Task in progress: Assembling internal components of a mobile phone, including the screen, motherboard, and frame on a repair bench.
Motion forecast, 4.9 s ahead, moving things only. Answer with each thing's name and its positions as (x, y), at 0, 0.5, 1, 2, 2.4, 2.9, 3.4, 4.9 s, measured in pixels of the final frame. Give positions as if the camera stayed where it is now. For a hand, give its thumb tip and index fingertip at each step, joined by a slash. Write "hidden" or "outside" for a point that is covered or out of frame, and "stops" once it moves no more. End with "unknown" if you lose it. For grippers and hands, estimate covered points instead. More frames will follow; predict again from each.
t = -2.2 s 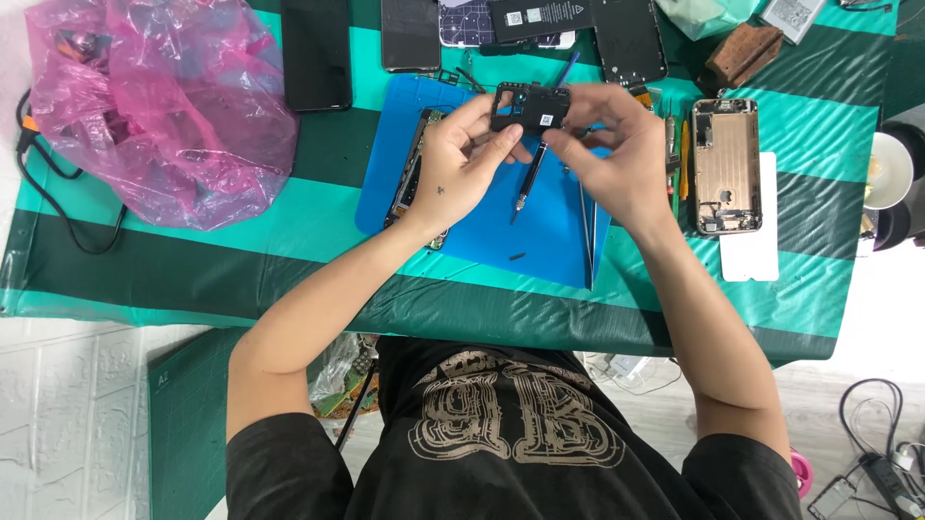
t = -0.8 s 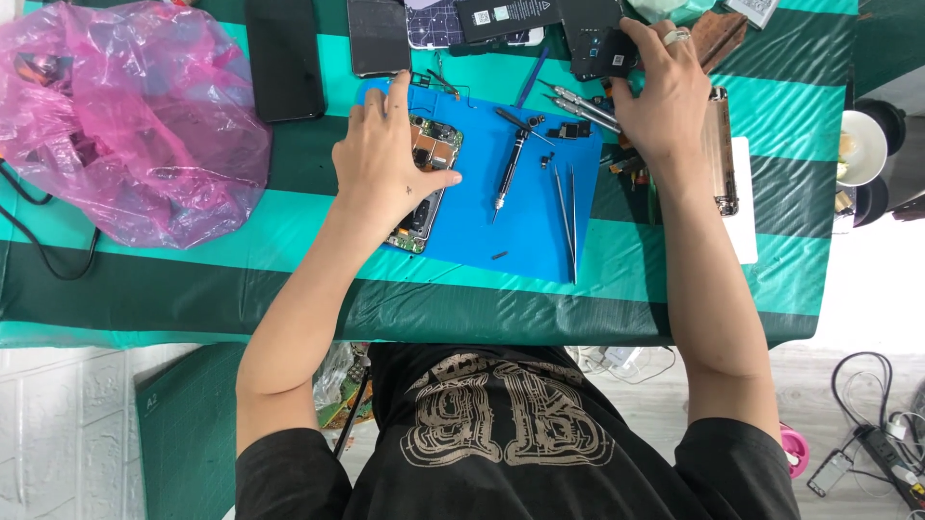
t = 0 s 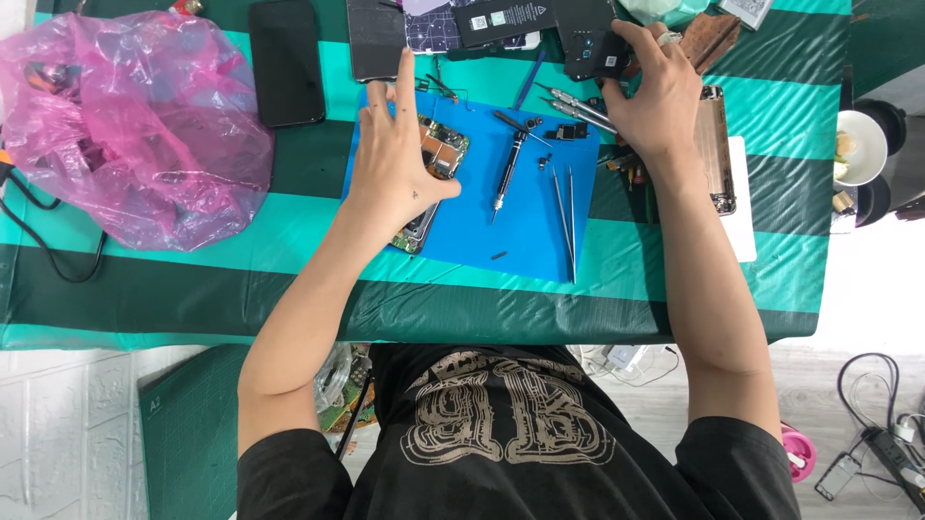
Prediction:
small black motherboard cover with white label: (598, 55) (601, 57) (600, 58) (663, 38) (639, 50) (612, 64) (641, 50) (588, 75)
black-screen phone with exposed motherboard: (423, 185) (421, 187) (423, 185) (433, 180) (432, 168) (446, 171) (446, 130) (468, 133)
left hand: (459, 183)/(407, 54) (457, 179)/(399, 70) (464, 182)/(415, 68) (466, 184)/(441, 83) (469, 182)/(446, 79) (467, 176)/(492, 88) (482, 150)/(440, 52) (513, 161)/(449, 76)
right hand: (605, 77)/(619, 26) (612, 80)/(617, 28) (609, 80)/(614, 28) (659, 40)/(672, 38) (678, 24)/(682, 27) (612, 89)/(633, 35) (627, 67)/(650, 27) (505, 157)/(516, 165)

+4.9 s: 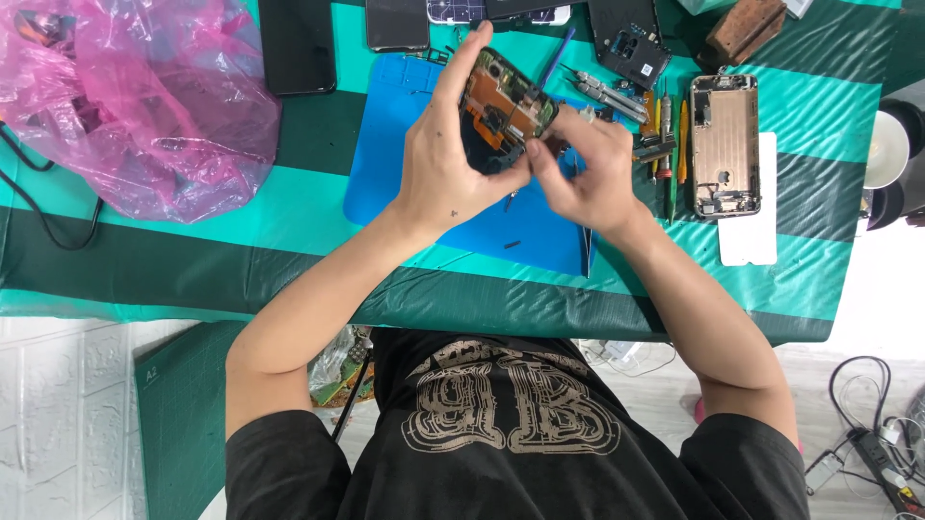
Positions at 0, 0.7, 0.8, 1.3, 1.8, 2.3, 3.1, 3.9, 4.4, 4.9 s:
black-screen phone with exposed motherboard: (496, 113) (497, 127) (487, 124) (459, 98) (454, 89) (459, 90) (474, 80) (471, 78) (485, 93) (469, 67)
left hand: (540, 146)/(481, 48) (519, 166)/(510, 72) (511, 147)/(489, 49) (451, 95)/(435, 10) (435, 73)/outside (433, 80)/(423, 2) (474, 121)/(433, 6) (474, 120)/(444, 20) (484, 136)/(460, 17) (475, 116)/(443, 28)
right hand: (531, 141)/(541, 150) (514, 170)/(513, 128) (507, 167)/(503, 132) (488, 203)/(497, 111) (502, 161)/(513, 147) (503, 180)/(511, 174) (500, 179)/(506, 160) (500, 183)/(516, 114) (490, 191)/(501, 135) (517, 124)/(530, 108)

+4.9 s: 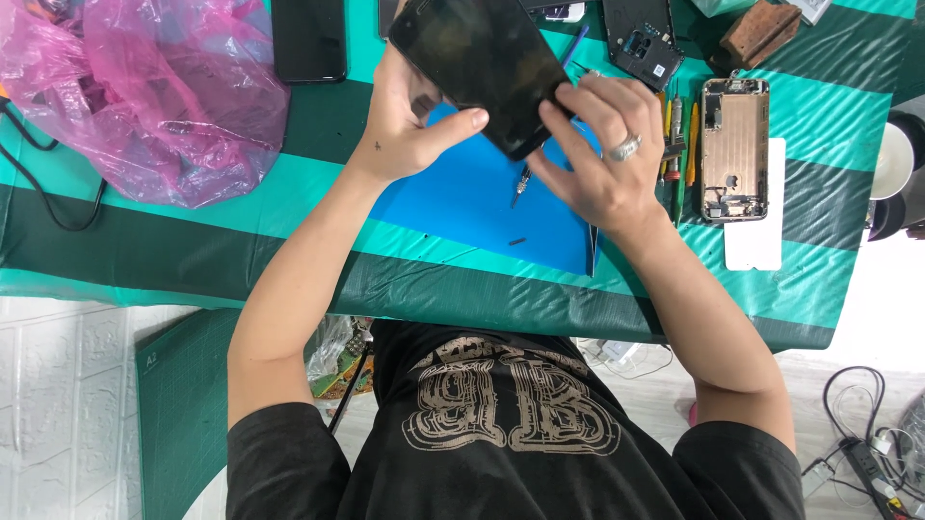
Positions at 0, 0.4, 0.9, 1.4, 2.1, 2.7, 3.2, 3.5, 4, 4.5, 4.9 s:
black-screen phone with exposed motherboard: (483, 61) (496, 62) (513, 82) (508, 62) (517, 68) (510, 54) (518, 48) (526, 41) (543, 37) stops
left hand: (486, 111)/(458, 20) (500, 102)/(473, 6) (505, 110)/(501, 21) (492, 97)/(485, 6) (497, 100)/(498, 14) (490, 71)/outside (506, 107)/outside (515, 124)/outside (522, 114)/(494, 16) (527, 114)/(489, 17) (526, 129)/(491, 10)
right hand: (528, 121)/(543, 104) (572, 96)/(561, 91) (567, 100)/(567, 86) (569, 95)/(572, 75) (576, 93)/(574, 67) (567, 97)/(559, 93) (567, 103)/(561, 104) (569, 100)/(561, 96) (549, 110)/(568, 83) (555, 104)/(549, 86) (571, 110)/(555, 70)

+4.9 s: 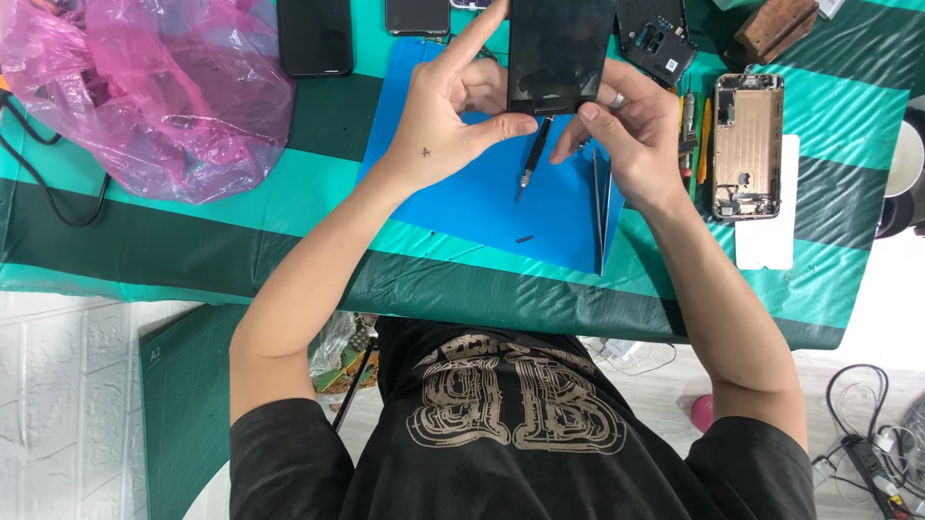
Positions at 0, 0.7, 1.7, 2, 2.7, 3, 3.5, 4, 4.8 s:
black-screen phone with exposed motherboard: (559, 36) (559, 38) (557, 40) (557, 33) (564, 1) outside outside outside (574, 22)
left hand: (536, 126)/(502, 4) (534, 117)/(502, 7) (536, 116)/(506, 11) (537, 120)/(525, 29) (534, 113)/(531, 51) (518, 96)/(509, 47) (517, 98)/(502, 30) (526, 98)/(515, 34) (531, 128)/(534, 79)
right hand: (582, 107)/(566, 65) (573, 114)/(571, 66) (569, 105)/(568, 97) (566, 103)/(560, 87) (562, 105)/(578, 123) (589, 171)/(620, 157) outside (431, 419)/(413, 378) (609, 111)/(598, 95)

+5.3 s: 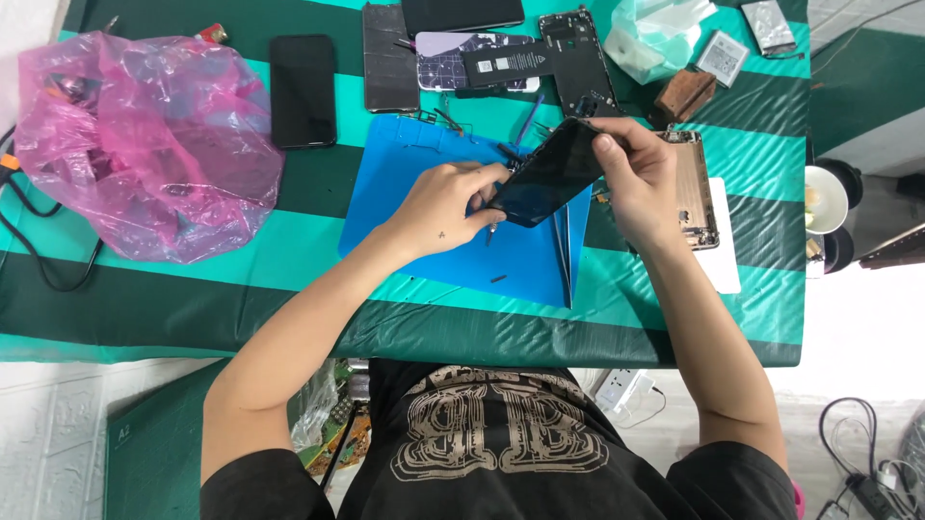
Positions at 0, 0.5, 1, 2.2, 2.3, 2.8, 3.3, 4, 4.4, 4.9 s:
black-screen phone with exposed motherboard: (551, 172) (550, 169) (560, 174) (529, 204) (530, 210) (526, 206) (519, 205) (508, 194) (498, 182) (499, 194)
left hand: (496, 213)/(510, 183) (500, 210)/(514, 172) (509, 210)/(522, 168) (522, 195)/(520, 183) (520, 201)/(520, 191) (518, 196)/(517, 190) (524, 197)/(524, 184) (513, 178)/(512, 162) (485, 148)/(481, 142) (499, 164)/(495, 155)
right hand: (600, 135)/(589, 120) (599, 129)/(591, 114) (594, 137)/(600, 126) (548, 184)/(524, 159) (542, 186)/(520, 166) (548, 201)/(525, 172) (554, 190)/(532, 179) (533, 193)/(526, 176) (530, 192)/(522, 180) (528, 193)/(528, 186)

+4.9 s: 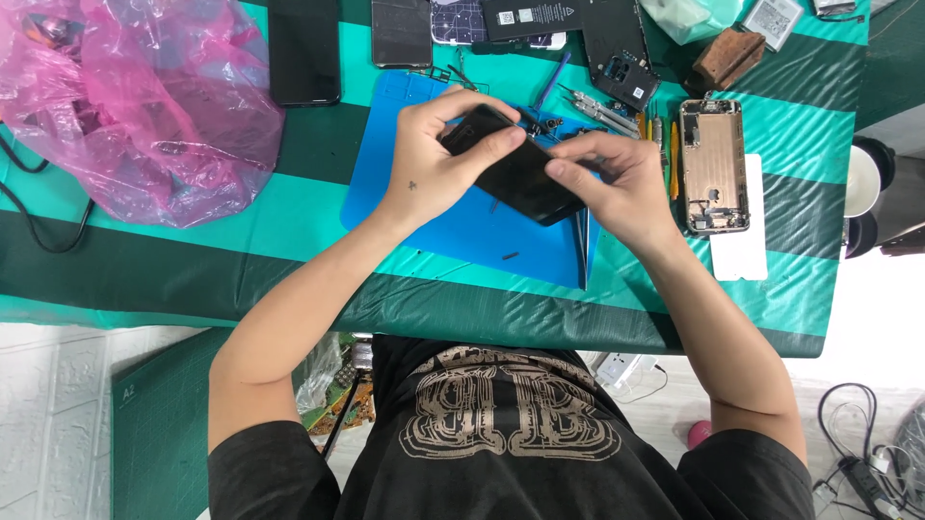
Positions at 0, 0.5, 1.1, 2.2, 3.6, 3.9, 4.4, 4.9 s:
black-screen phone with exposed motherboard: (517, 166) (543, 160) (546, 159) (544, 158) (538, 164) (540, 157) (539, 172) (531, 187)
left hand: (520, 133)/(516, 122) (536, 158)/(533, 143) (535, 161)/(526, 147) (524, 134)/(528, 140) (523, 142)/(533, 146) (523, 138)/(531, 139) (549, 180)/(552, 157) (551, 189)/(548, 181)
right hand: (549, 166)/(549, 158) (547, 172)/(550, 155) (555, 166)/(553, 153) (571, 145)/(555, 134) (580, 137)/(556, 124) (584, 139)/(565, 117) (554, 176)/(546, 156) (546, 188)/(536, 173)

